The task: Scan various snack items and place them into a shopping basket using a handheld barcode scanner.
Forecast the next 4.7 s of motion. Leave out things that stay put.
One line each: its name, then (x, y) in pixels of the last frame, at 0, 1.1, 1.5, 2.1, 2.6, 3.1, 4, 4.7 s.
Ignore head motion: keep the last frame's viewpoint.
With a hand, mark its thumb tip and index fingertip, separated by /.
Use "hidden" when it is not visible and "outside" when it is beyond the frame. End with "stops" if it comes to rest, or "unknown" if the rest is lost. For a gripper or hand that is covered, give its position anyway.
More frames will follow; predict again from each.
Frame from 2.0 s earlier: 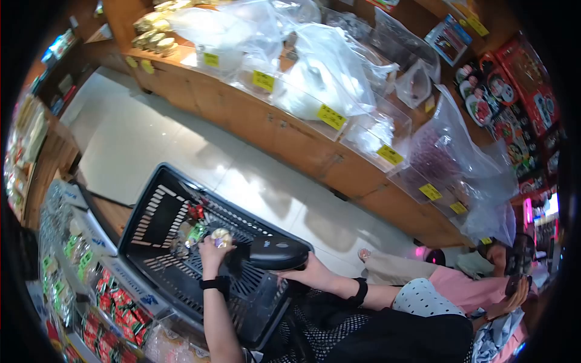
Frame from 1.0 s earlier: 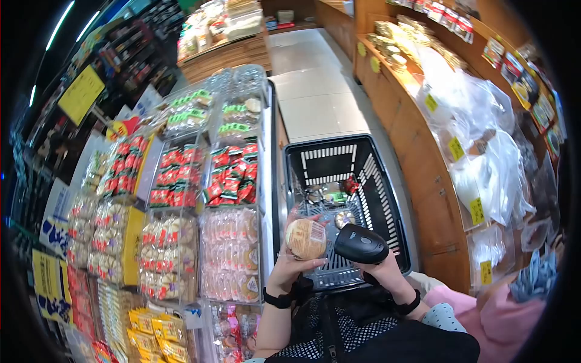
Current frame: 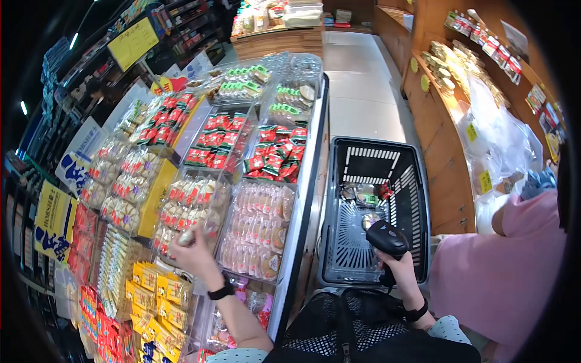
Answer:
black handheld barcode scanner: (387, 239) (403, 230) (420, 237) (447, 250) (439, 237) (410, 234) (367, 273) (395, 253)
round pastry in clear wrapper: (370, 221) (370, 221) (375, 215) (369, 229) (365, 243) (366, 213) (325, 269) (176, 251)
left hand: (197, 225)/(177, 235) (347, 214)/(338, 202) (388, 231)/(388, 213) (377, 232)/(375, 206) (373, 242)/(364, 224) (369, 231)/(352, 209) (337, 290)/(310, 254) (190, 257)/(158, 247)
right hand: (380, 251)/(379, 248) (394, 239)/(394, 236) (412, 245)/(412, 241) (437, 256)/(439, 250) (429, 247)/(430, 243) (403, 244)/(402, 241) (370, 289)/(362, 271) (389, 270)/(390, 252)

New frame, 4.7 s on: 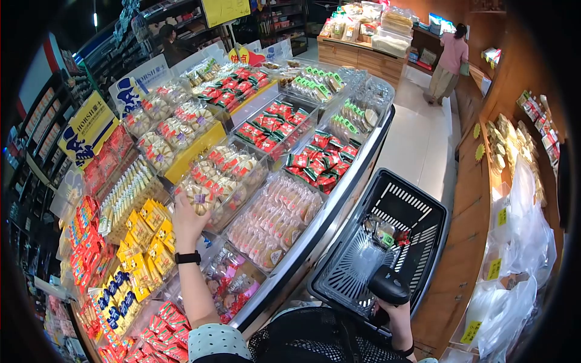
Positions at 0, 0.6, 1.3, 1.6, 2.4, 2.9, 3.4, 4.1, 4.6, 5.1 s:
black handheld barcode scanner: (389, 286) (410, 269) (403, 270) (428, 289) (475, 257) (454, 196) (443, 157) (419, 120) (399, 122) (387, 106)
black plastic shopping basket: (379, 251) (379, 251) (379, 251) (382, 247) (376, 257) (379, 256) (383, 255) (388, 260) stops
round pastry in clear wrapper: (196, 199) (209, 202) (211, 194) (211, 194) hidden hidden hidden hidden hidden hidden
red and green snack packet: (401, 238) (401, 238) (401, 238) (401, 238) (401, 238) (401, 238) (401, 238) hidden hidden (418, 200)
left hand: (207, 210)/(183, 188) (212, 210)/(208, 194) (331, 238)/(324, 224) (351, 269)/(349, 255) (342, 295)/(324, 287) (343, 290)/(326, 282) (356, 286)/(339, 287) (413, 221)/(413, 228) (402, 235)/(398, 250) (415, 195)/(404, 206)
right hand: (376, 299)/(384, 284) (398, 277)/(399, 274) (391, 278)/(392, 276) (416, 296)/(420, 290) (472, 263)/(468, 261) (454, 211)/(450, 204) (452, 161)/(439, 162) (425, 124)/(423, 127) (408, 127)/(405, 128) (396, 110)/(392, 112)

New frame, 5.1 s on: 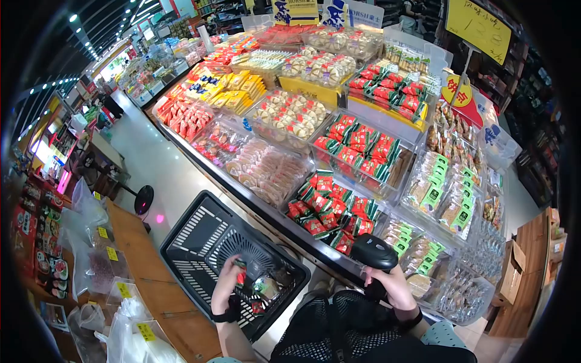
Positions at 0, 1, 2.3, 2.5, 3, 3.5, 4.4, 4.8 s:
black handheld barcode scanner: (374, 252) (389, 276) (383, 245) (370, 244) (333, 247) (329, 249) (352, 251) (374, 251)
red and green snack packet: (240, 273) (353, 270) hidden hidden hidden hidden hidden hidden
red and green snack packet: (257, 307) (257, 307) (257, 307) (257, 307) (257, 307) (257, 307) (242, 281) (287, 266)
left hand: (241, 268)/(240, 257) (345, 251)/(358, 246) (252, 277)/(240, 265) (278, 295)/(268, 280) (261, 284)/(249, 281) (252, 293)/(242, 287) (242, 272)/(238, 272) (279, 243)/(291, 239)
right hand: (368, 269)/(365, 262) (389, 294)/(386, 272) (376, 259)/(375, 254) (362, 257)/(361, 252) (326, 262)/(326, 251) (323, 262)/(323, 252) (348, 268)/(347, 258) (369, 269)/(368, 260)

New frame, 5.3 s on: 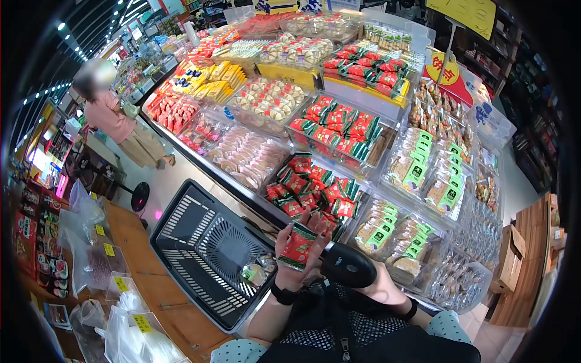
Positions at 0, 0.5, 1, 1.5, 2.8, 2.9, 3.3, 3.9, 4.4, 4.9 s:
black handheld barcode scanner: (348, 265) (355, 258) (389, 248) (342, 238) (308, 236) (311, 238) (376, 263) (451, 266) (467, 256) (471, 257)
red and green snack packet: (298, 246) (309, 243) (334, 215) hidden hidden hidden hidden hidden hidden hidden
flat cake in clear wrapper with green label: (253, 274) (253, 274) (253, 274) (253, 274) (210, 239) (200, 230) (290, 243) (412, 257) (391, 239) (397, 229)
left hand: (287, 225)/(306, 208) (303, 219)/(317, 211) (325, 202)/(330, 200) (224, 236)/(226, 231) (205, 242)/(205, 237) (195, 237)/(195, 231) (286, 262)/(293, 257) (407, 268)/(412, 263) (386, 241)/(388, 235) (402, 247)/(401, 248)
right hand: (348, 284)/(347, 255) (353, 278)/(355, 252) (380, 262)/(380, 255) (337, 251)/(336, 243) (302, 251)/(305, 239) (305, 253)/(307, 240) (370, 281)/(372, 257) (445, 280)/(447, 264) (461, 266)/(461, 261) (463, 265)/(464, 260)

